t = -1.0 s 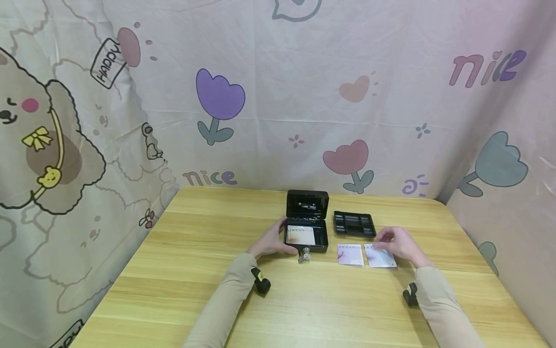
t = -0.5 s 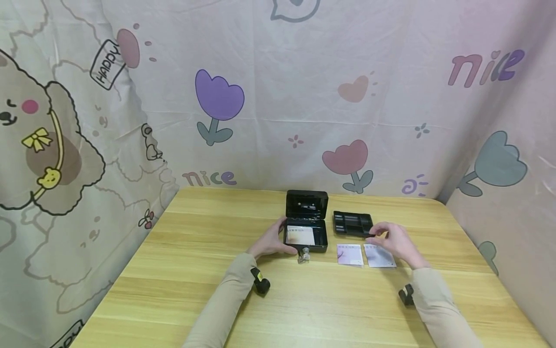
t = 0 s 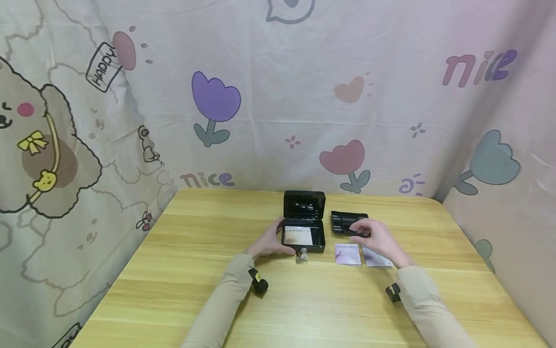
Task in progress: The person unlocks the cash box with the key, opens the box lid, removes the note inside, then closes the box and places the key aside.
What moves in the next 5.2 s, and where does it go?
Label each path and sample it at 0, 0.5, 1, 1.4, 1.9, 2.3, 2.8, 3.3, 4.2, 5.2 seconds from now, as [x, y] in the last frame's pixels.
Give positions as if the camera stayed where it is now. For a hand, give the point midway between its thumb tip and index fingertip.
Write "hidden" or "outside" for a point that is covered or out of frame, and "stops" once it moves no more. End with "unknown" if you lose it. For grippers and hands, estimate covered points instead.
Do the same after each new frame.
folded orange banknote: [298, 236] [298, 236] [298, 236] [298, 236] [298, 236] [298, 236] [297, 235] [299, 235] [299, 233] [306, 220]
right hand: [347, 236] [321, 235] [300, 232] [290, 232] [289, 233] [290, 234] [290, 233] [294, 231] [295, 225] [304, 213]

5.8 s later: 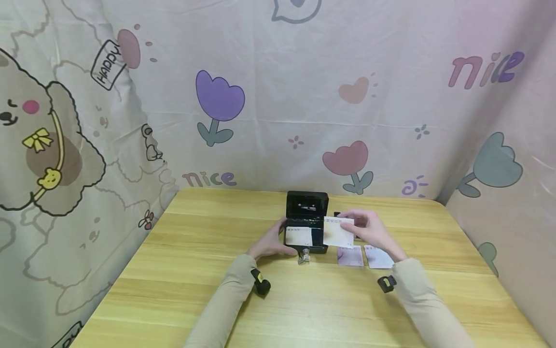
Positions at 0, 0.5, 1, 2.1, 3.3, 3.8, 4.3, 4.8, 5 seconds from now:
folded orange banknote: [339, 232] [366, 242] [393, 246] [412, 255] [408, 258] stops
right hand: [335, 223] [365, 232] [392, 237] [407, 246] [403, 252] stops

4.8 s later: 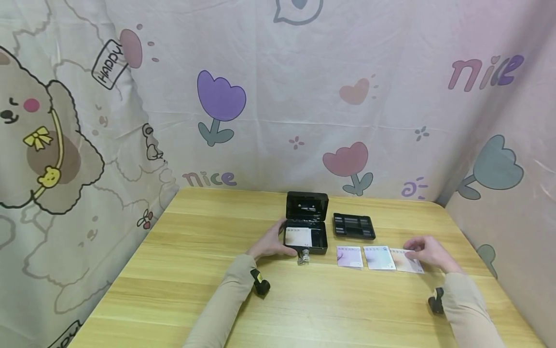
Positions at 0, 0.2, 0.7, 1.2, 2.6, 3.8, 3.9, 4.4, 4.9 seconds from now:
right hand: [404, 255] [404, 253] [390, 239] [367, 233] [299, 231] [292, 233] [292, 233] [294, 231] [297, 230]

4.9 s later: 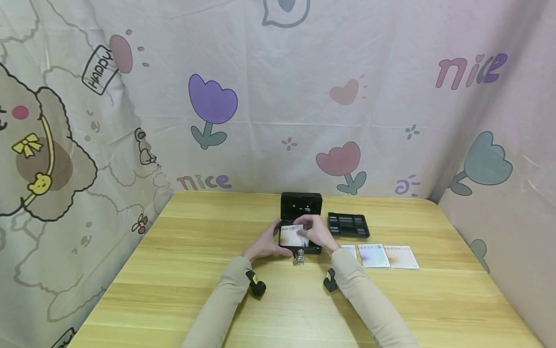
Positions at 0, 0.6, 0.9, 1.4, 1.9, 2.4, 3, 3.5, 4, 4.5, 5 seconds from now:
folded orange banknote: [294, 236] [294, 235] [293, 234] [295, 226] [304, 224] [330, 231] [367, 238] [388, 241] [409, 243] [424, 245] [432, 248]
right hand: [291, 231] [290, 228] [291, 226] [295, 217] [303, 213] [329, 221] [367, 228] [390, 231] [410, 234] [427, 235] [434, 239]

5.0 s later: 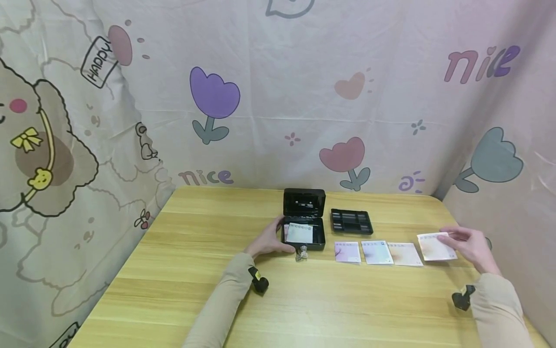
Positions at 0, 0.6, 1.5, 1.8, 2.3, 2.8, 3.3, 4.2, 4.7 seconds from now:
right hand: [439, 236] [437, 244] [436, 245] [437, 243] [426, 236] [400, 228] [369, 227] [325, 229] [309, 228]

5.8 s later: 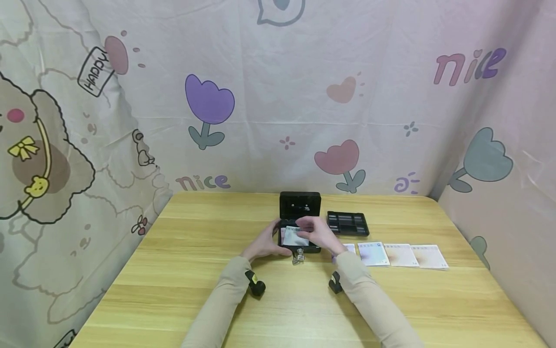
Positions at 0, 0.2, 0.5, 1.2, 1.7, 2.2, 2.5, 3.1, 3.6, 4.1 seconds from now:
right hand: [291, 230] [291, 230] [290, 231] [288, 231] [289, 233] [289, 231] [292, 230] [291, 229] [293, 219] [296, 217]

